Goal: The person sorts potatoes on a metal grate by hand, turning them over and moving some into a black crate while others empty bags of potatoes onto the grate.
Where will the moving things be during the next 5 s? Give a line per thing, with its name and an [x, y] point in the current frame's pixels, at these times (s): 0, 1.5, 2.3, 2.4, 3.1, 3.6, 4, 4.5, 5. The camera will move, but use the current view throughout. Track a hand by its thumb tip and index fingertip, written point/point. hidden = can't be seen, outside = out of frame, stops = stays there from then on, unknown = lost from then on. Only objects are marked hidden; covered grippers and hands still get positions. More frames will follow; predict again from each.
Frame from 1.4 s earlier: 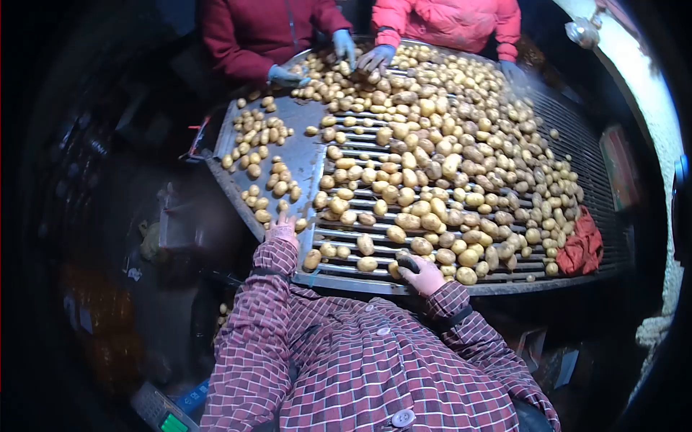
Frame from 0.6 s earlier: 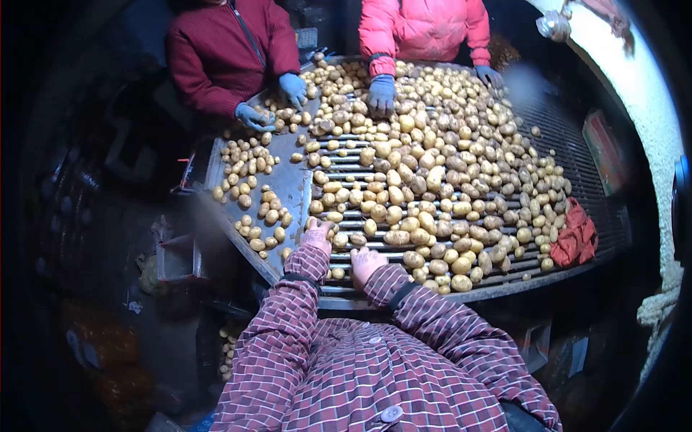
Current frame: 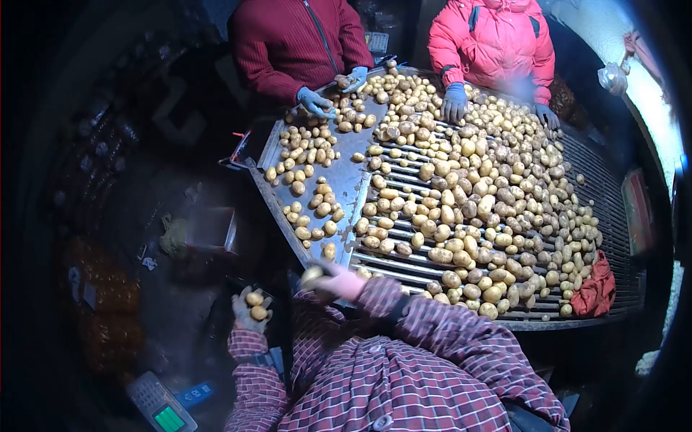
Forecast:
small yellow potato: hidden [295, 176] [226, 304] hidden hidden hidden hidden hidden hidden
handful of yellow potatoes: hidden hidden hidden hidden hidden hidden hidden [500, 191] [434, 235]
left hand: [237, 294]/[249, 287] [308, 195]/[299, 178] [236, 303]/[221, 293] [236, 313]/[219, 304] [377, 255]/[374, 229] [409, 195]/[409, 176] [434, 193]/[431, 173] [381, 186]/[381, 187] [431, 246]/[431, 230]
right hand: [313, 287]/[311, 263] [450, 251]/[459, 233] [447, 250]/[455, 229] [444, 250]/[453, 230] [446, 215]/[454, 196] [430, 227]/[432, 211] [445, 178]/[439, 165] [497, 189]/[498, 177] [447, 219]/[447, 204]

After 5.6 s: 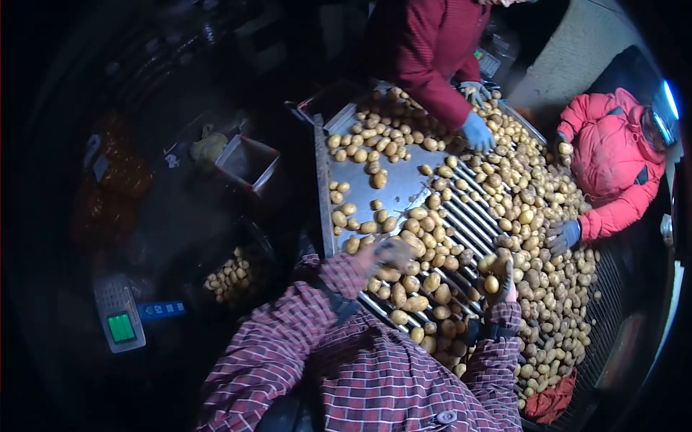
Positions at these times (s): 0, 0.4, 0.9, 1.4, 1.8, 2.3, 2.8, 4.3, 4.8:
handful of yellow potatoes: [394, 255] [246, 261] hidden hidden hidden hidden hidden hidden hidden
handful of large potatoes: hidden hidden [418, 289] [441, 267] [363, 281] [404, 265] [414, 289] hidden hidden
left hand: [394, 253]/[403, 251] [239, 253]/[246, 249] [416, 289]/[433, 272] [435, 276]/[447, 256] [370, 279]/[373, 268] [405, 272]/[401, 258] [410, 289]/[422, 276] [232, 188]/[224, 171] [346, 261]/[344, 233]
right hand: [507, 261]/[493, 255] [314, 300]/[317, 265] [419, 349]/[423, 341] [440, 332]/[452, 316] [432, 299]/[436, 291] [429, 297]/[433, 288] [437, 289]/[425, 280] [381, 299]/[376, 291] [444, 344]/[451, 338]

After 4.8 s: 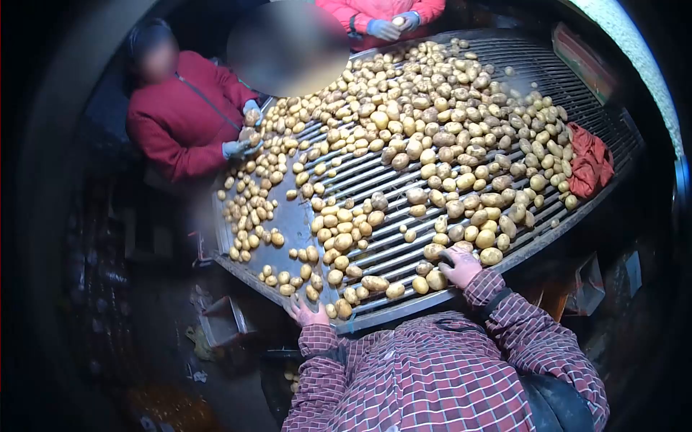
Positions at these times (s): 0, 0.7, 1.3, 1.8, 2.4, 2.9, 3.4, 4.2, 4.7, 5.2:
handful of yellow potatoes: hidden hidden [346, 213] [337, 224] [274, 365] hidden hidden hidden hidden hidden
pair of yellow potatoes: hidden hidden hidden hidden hidden [336, 311] [340, 297] [378, 293] [288, 345] [286, 383]
handful of oblong potatoes: hidden hidden hidden hidden hidden hidden [426, 281] [417, 282] [395, 250] [323, 288]
left hand: [323, 304]/[298, 293] [323, 309]/[300, 295] [331, 241]/[324, 227] [309, 255]/[327, 252] [254, 366]/[265, 352] [332, 317]/[321, 305] [338, 298]/[336, 289] [382, 286]/[384, 273] [274, 339]/[276, 327] [276, 384]/[277, 381]
right hand: [439, 267]/[441, 255] [347, 238]/[344, 235] [346, 220]/[351, 215] [330, 214]/[322, 212] [368, 265]/[369, 256] [388, 247]/[383, 243] [453, 250]/[450, 244] [418, 298]/[421, 274] [387, 238]/[380, 244] [324, 295]/[319, 284]

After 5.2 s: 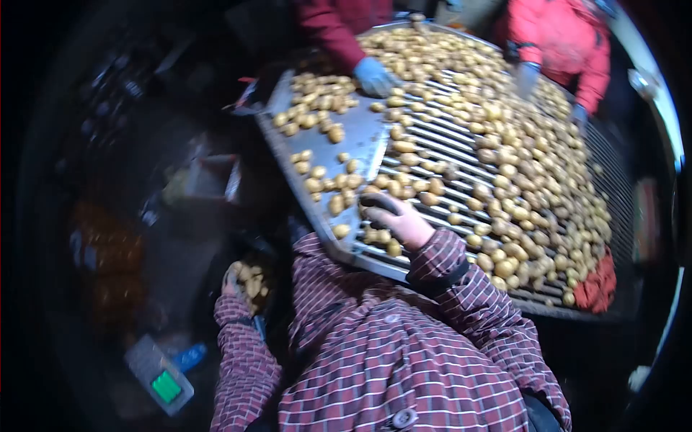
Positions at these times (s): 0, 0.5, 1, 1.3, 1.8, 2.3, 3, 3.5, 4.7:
round greyish potato: [450, 172] [450, 172] [450, 172] [450, 172] [450, 167] [441, 193] stops
left hand: [231, 269]/[232, 267] [349, 232]/[339, 205] [353, 224]/[341, 204] [351, 224]/[341, 204] [350, 224]/[340, 205] [351, 221]/[342, 208] [352, 224]/[343, 209] [354, 225]/[342, 204] [365, 238]/[370, 210]
right hand: [373, 215]/[369, 201] [501, 285]/[520, 274] [457, 264]/[464, 250] [439, 249]/[441, 241] [451, 182]/[447, 161] [472, 135]/[466, 126] [440, 229]/[454, 213] [445, 251]/[456, 234] [418, 266]/[429, 261]

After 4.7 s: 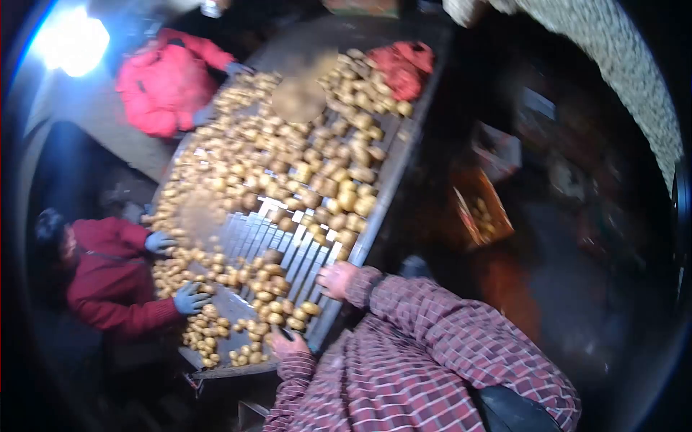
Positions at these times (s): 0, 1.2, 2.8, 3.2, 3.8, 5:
left hand: [295, 334]/[272, 325] [278, 341]/[255, 343] unknown
right hand: [326, 293]/[324, 282] [349, 214]/[342, 187] unknown

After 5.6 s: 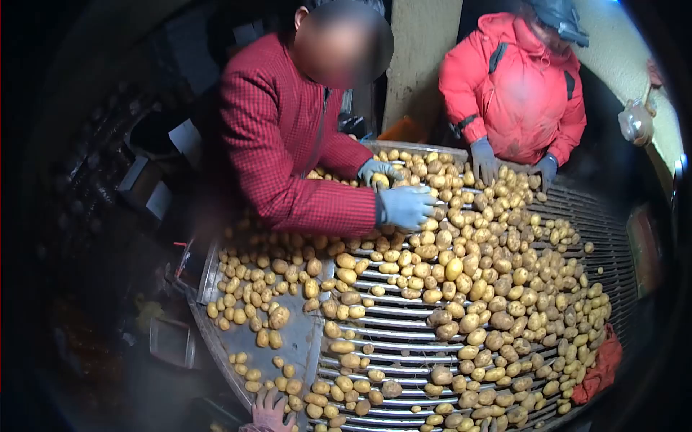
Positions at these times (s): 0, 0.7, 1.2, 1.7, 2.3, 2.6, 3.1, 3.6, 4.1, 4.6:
cluster of mixed potatoes: hidden hidden [451, 424] [451, 424] [430, 430] [399, 427] stops
cluster of large potatoes: hidden hidden hidden hidden hidden [490, 383] [488, 337] [463, 415] [450, 397] [450, 397]
right hand: outside/[489, 418] outside/[491, 416] outside/[489, 418] outside/[489, 421] outside/[409, 429] [442, 408]/[461, 386] [487, 339]/[505, 318] [463, 414]/[477, 395] [497, 316]/[500, 305] [448, 326]/[449, 316]

